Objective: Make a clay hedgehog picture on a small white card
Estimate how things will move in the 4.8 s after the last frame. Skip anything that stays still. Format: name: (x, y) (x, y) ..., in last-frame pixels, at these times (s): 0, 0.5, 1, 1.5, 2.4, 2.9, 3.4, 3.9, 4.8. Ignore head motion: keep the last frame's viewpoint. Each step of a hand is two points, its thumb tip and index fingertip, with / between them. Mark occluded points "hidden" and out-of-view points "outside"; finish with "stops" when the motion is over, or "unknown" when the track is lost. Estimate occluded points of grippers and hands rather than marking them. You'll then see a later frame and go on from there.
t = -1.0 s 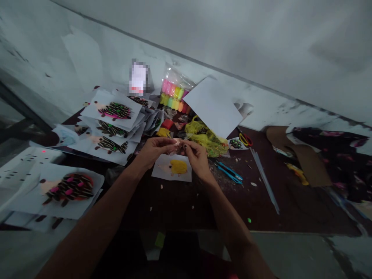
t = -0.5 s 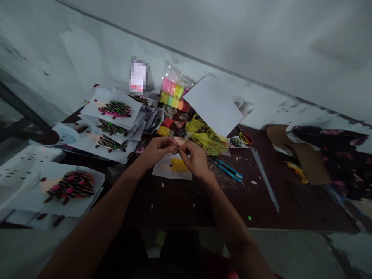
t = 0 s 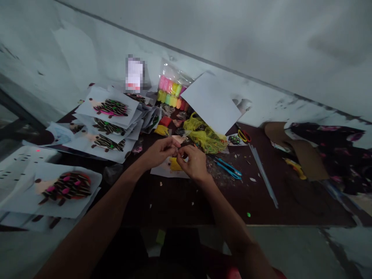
small dark clay ball: (178, 150) (184, 150) (182, 152) (179, 151) (181, 151) (179, 151) (177, 146) (180, 146) (165, 163)
left hand: (178, 150)/(179, 148) (175, 146)/(173, 143) (176, 140)/(173, 145) (181, 153)/(179, 156) (177, 138)/(169, 150) (177, 142)/(170, 147) (179, 146)/(172, 151) (175, 143)/(171, 149) (163, 136)/(164, 141)
right hand: (179, 154)/(178, 155) (187, 151)/(182, 151) (183, 149)/(181, 151) (177, 152)/(182, 149) (182, 147)/(182, 150) (180, 147)/(181, 151) (180, 145)/(175, 143) (181, 146)/(180, 146) (165, 161)/(161, 160)

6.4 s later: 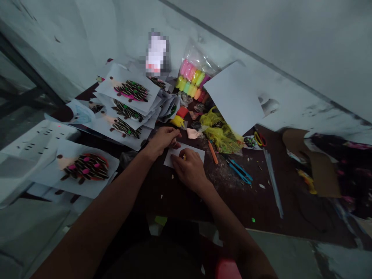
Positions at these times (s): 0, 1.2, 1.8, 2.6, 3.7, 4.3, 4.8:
left hand: (181, 131)/(180, 135) (179, 132)/(180, 135) (178, 132)/(180, 137) (180, 134)/(180, 138) (179, 134)/(181, 137) (181, 134)/(182, 138) (193, 136)/(188, 144)
right hand: (173, 160)/(171, 158) (186, 154)/(183, 153) (202, 149)/(198, 149) (172, 166)/(171, 158) (174, 164)/(172, 157) (189, 156)/(185, 154) (210, 150)/(205, 147)

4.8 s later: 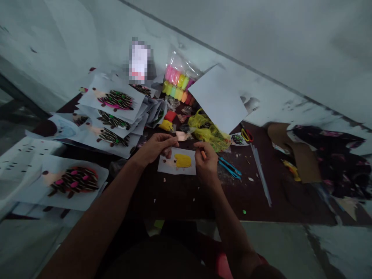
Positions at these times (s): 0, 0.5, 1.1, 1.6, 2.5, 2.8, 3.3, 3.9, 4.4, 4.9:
small brown clay strip: hidden (181, 147) (189, 166) (190, 160) (187, 161) stops
left hand: (180, 139)/(177, 147) (186, 142)/(181, 152) (174, 142)/(178, 142) (170, 147)/(172, 144) (168, 142)/(171, 141) stops
right hand: (198, 150)/(193, 148) (183, 147)/(182, 147) (191, 165)/(188, 165) (192, 158)/(188, 160) (188, 159)/(185, 161) (185, 159)/(183, 162) (185, 165)/(182, 165) (187, 168)/(183, 162) (187, 168)/(183, 162) (186, 164)/(183, 161)

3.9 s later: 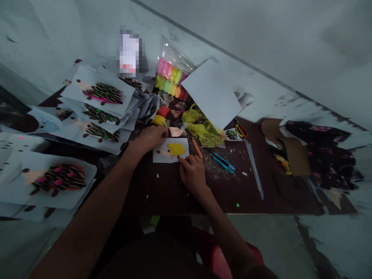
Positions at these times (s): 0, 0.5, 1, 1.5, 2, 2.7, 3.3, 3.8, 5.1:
left hand: (162, 137)/(165, 137) (162, 137)/(165, 137) (162, 138)/(166, 137) (162, 138)/(165, 138) (162, 137)/(166, 137) (176, 130)/(174, 133) (178, 141)/(178, 136) stops
right hand: (181, 163)/(177, 157) (180, 163)/(176, 157) (180, 160)/(177, 156) (180, 164)/(177, 158) (178, 164)/(176, 157) (178, 146)/(174, 150) (177, 145)/(174, 146) (177, 147)/(175, 149) (175, 144)/(175, 146)

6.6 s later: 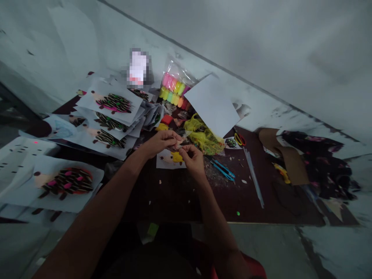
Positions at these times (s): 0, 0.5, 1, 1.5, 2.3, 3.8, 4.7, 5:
small brown clay strip: (179, 146) (180, 146) (182, 147) (182, 145) (179, 149) (181, 146) (186, 150) (184, 145)
left hand: (180, 143)/(180, 141) (181, 146)/(183, 146) (182, 144)/(185, 140) (182, 144)/(183, 141) (179, 142)/(182, 140) (184, 148)/(181, 149) (183, 138)/(180, 145) (185, 139)/(181, 146)
right hand: (179, 149)/(181, 151) (179, 148)/(179, 151) (182, 149)/(181, 149) (184, 148)/(181, 146) (179, 150)/(178, 148) (179, 146)/(181, 148) (189, 143)/(187, 150) (185, 144)/(185, 147)

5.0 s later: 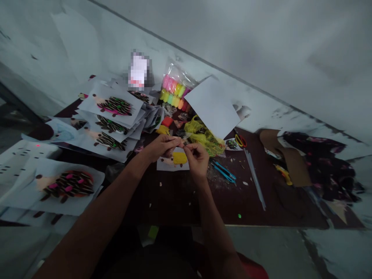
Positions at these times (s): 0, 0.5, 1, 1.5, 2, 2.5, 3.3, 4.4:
small brown clay strip: (184, 146) (181, 147) (179, 166) (175, 165) stops
left hand: (185, 141)/(181, 148) (187, 143)/(177, 151) (164, 146)/(167, 149) (163, 148)/(167, 149) (163, 147)/(167, 149) (163, 147)/(167, 149) (162, 148)/(166, 149) (176, 135)/(176, 129)
right hand: (185, 146)/(185, 149) (182, 146)/(180, 147) (179, 165)/(177, 166) (175, 164)/(175, 166) (173, 168)/(174, 168) (175, 171)/(173, 167) (177, 172)/(175, 167) (190, 143)/(187, 151)

